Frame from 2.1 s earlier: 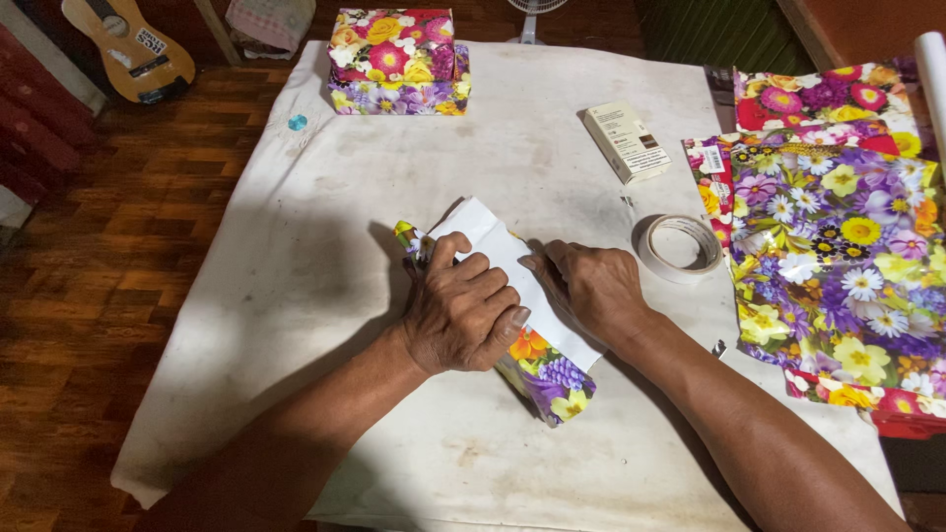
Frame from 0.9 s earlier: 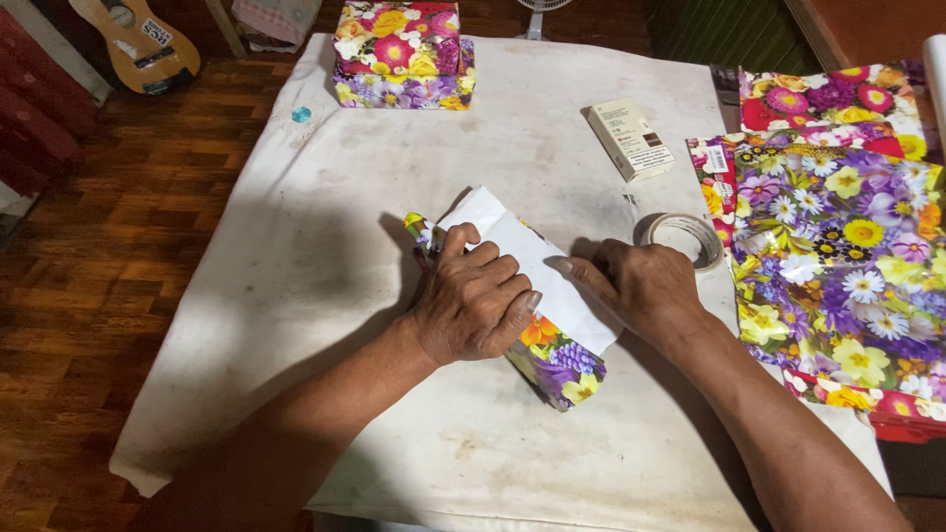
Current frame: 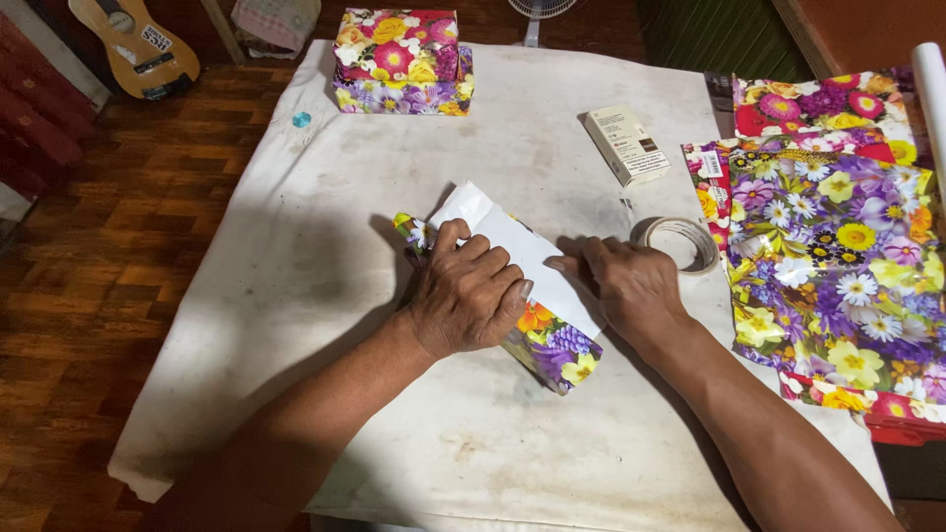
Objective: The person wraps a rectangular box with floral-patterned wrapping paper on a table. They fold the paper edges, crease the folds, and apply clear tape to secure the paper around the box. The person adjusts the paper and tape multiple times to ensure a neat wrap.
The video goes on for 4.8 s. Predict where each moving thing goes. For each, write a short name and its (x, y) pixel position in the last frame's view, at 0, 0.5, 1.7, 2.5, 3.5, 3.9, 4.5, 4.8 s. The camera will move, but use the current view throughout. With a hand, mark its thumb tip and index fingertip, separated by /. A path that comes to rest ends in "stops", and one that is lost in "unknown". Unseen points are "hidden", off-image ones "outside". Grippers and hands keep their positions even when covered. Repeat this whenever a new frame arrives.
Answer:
left hand: (522, 284)/(506, 289) (525, 281)/(507, 291) (530, 280)/(507, 289) (523, 275)/(515, 240) (519, 270)/(506, 260) (506, 280)/(505, 253) (504, 280)/(512, 260) (503, 278)/(516, 266)
right hand: (557, 263)/(573, 247) (529, 355)/(539, 291) (516, 348)/(540, 301) (543, 307)/(558, 271) (547, 305)/(562, 297) (512, 331)/(529, 309) (528, 270)/(548, 260) (531, 267)/(547, 257)

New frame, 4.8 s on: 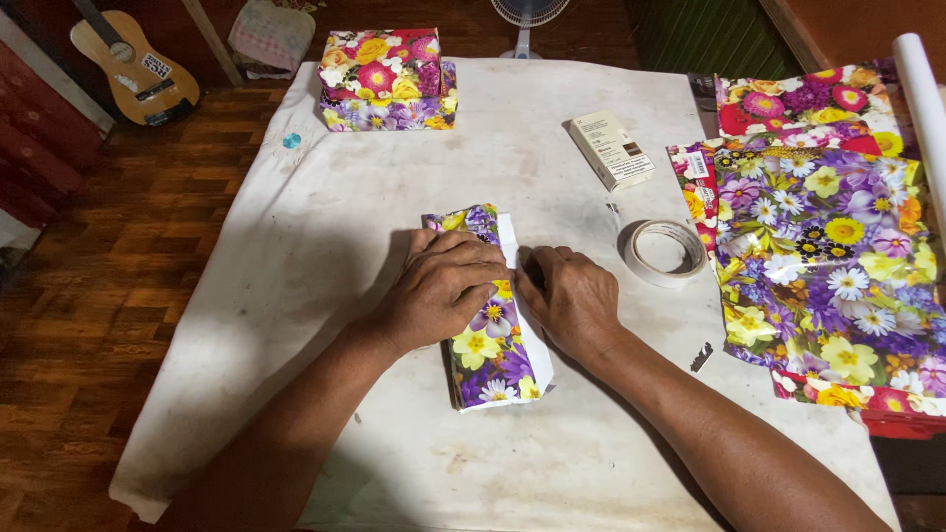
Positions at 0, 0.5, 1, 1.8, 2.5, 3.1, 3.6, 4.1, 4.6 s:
left hand: (492, 291)/(504, 277) (501, 308)/(504, 285) (502, 309)/(505, 284) (501, 309)/(506, 287) (500, 308)/(507, 285) (496, 298)/(506, 288) (494, 293)/(505, 279) (495, 292)/(499, 261) (488, 291)/(496, 257)
right hand: (520, 278)/(537, 267) (509, 240)/(515, 224) (512, 232)/(522, 214) (505, 227)/(508, 214) (519, 233)/(533, 228) (515, 270)/(527, 263) (511, 258)/(524, 259) (506, 262)/(513, 257) (504, 258)/(521, 265)

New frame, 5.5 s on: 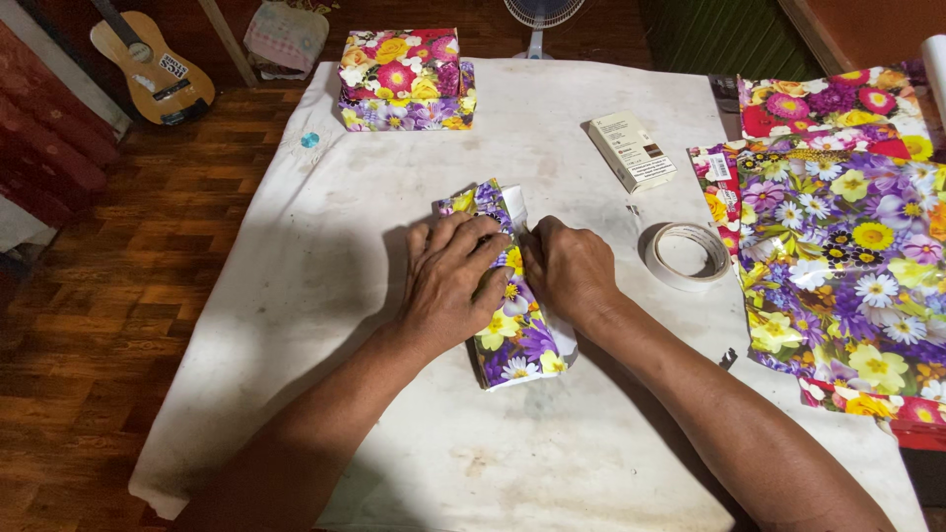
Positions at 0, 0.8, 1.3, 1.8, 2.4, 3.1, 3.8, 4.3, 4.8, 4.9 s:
box wrapped in purple floral paper: (504, 285) (500, 283) (494, 285) (500, 304) (507, 316) (515, 315) (520, 315) (514, 311) stops
left hand: (502, 277)/(503, 242) (502, 275)/(505, 233) (515, 298)/(507, 241) (510, 306)/(494, 251) (510, 313)/(491, 279) (514, 307)/(494, 279) (515, 300)/(491, 283) (519, 296)/(503, 268) (528, 366)/(524, 268) (530, 364)/(525, 271)
right hand: (524, 241)/(541, 249) (518, 239)/(530, 244) (519, 273)/(533, 250) (533, 291)/(523, 261) (524, 295)/(517, 266) (529, 292)/(522, 271) (534, 282)/(543, 286) (552, 280)/(553, 279) (558, 272)/(557, 269) (561, 277)/(561, 272)

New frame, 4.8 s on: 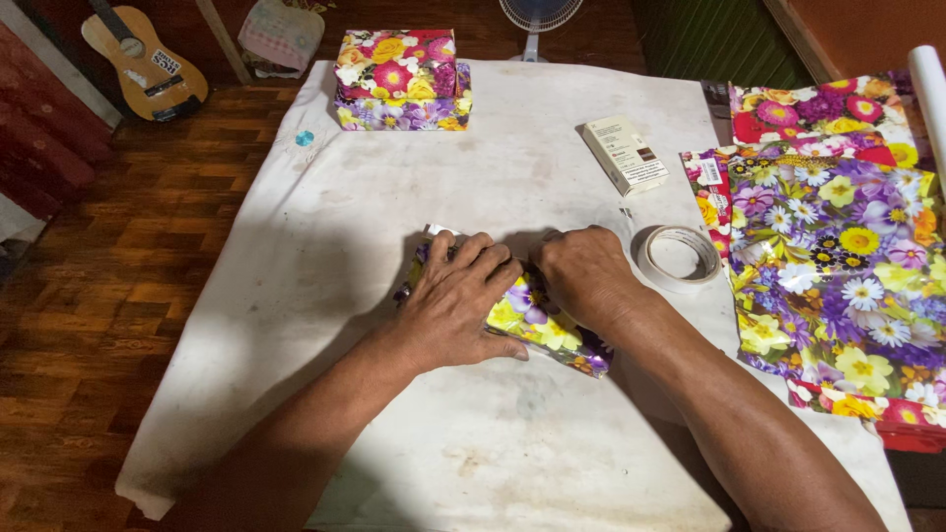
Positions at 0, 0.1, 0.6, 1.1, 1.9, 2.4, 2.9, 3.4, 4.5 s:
box wrapped in purple floral paper: (508, 303) (509, 303) (510, 301) (512, 300) (493, 293) stops
left hand: (521, 365)/(518, 268) (522, 363)/(518, 270) (533, 356)/(524, 276) (515, 344)/(523, 274) (509, 302)/(505, 283) (502, 299)/(505, 281) (501, 296)/(503, 290) (501, 300)/(506, 257) (496, 296)/(507, 258)
right hand: (551, 272)/(550, 269) (553, 278)/(554, 272) (554, 274)/(561, 274) (551, 276)/(560, 271) (517, 288)/(524, 278) (532, 253)/(559, 247) (523, 243)/(547, 240) (526, 254)/(508, 218) (520, 243)/(528, 212)

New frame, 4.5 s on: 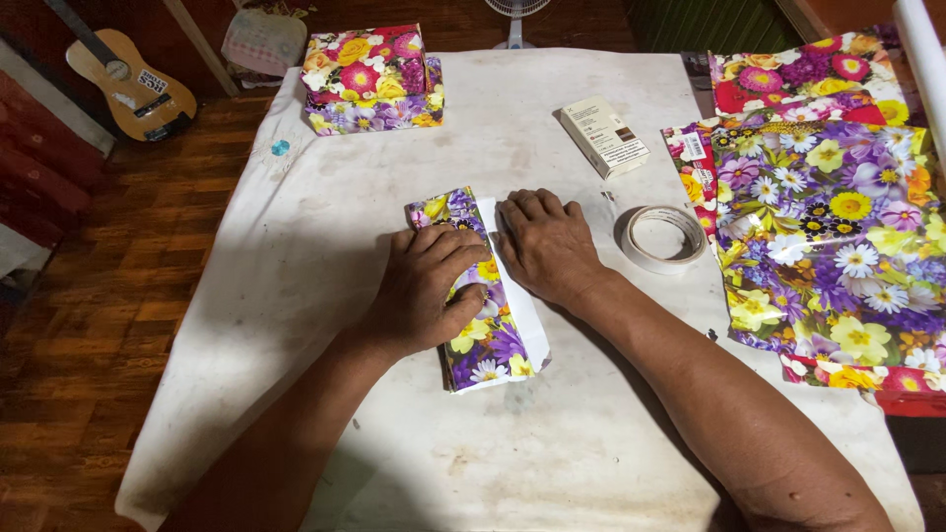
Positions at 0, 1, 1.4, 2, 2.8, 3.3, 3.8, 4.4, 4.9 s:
right hand: (501, 237)/(507, 204) (523, 328)/(526, 265) (544, 375)/(547, 294) (542, 342)/(534, 302) (518, 274)/(528, 248) (511, 273)/(522, 249) (507, 260)/(522, 251) (511, 256)/(523, 248) (505, 246)/(517, 238)

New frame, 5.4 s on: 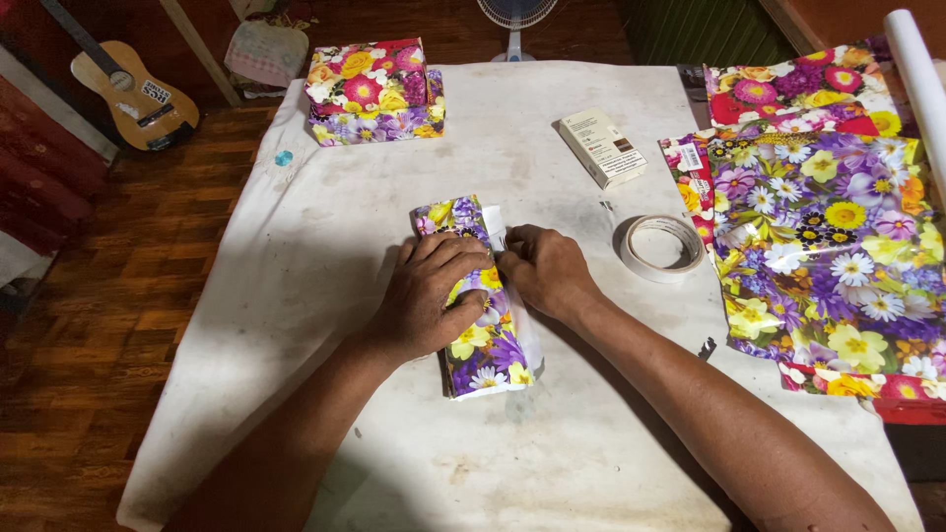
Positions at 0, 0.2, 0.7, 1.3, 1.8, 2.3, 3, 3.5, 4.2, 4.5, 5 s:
box wrapped in purple floral paper: (476, 296) (474, 298) (477, 297) (471, 294) (472, 294) (472, 292) (463, 284) (450, 217) (424, 254) (439, 268) (464, 273)
left hand: (475, 300)/(485, 266) (474, 302)/(484, 265) (478, 301)/(486, 265) (477, 294)/(481, 240) (472, 298)/(483, 253) (466, 290)/(472, 239) (463, 280)/(455, 225) (425, 233)/(415, 220) (410, 237)/(439, 239) (415, 237)/(446, 257) (446, 248)/(465, 250)
right hand: (507, 259)/(514, 240) (504, 255)/(507, 245) (507, 259)/(510, 254) (508, 267)/(491, 258) (502, 273)/(481, 266) (490, 280)/(488, 268) (485, 275)/(483, 248) (489, 271)/(476, 218) (437, 308)/(433, 266) (474, 271)/(472, 271) (476, 266)/(481, 268)

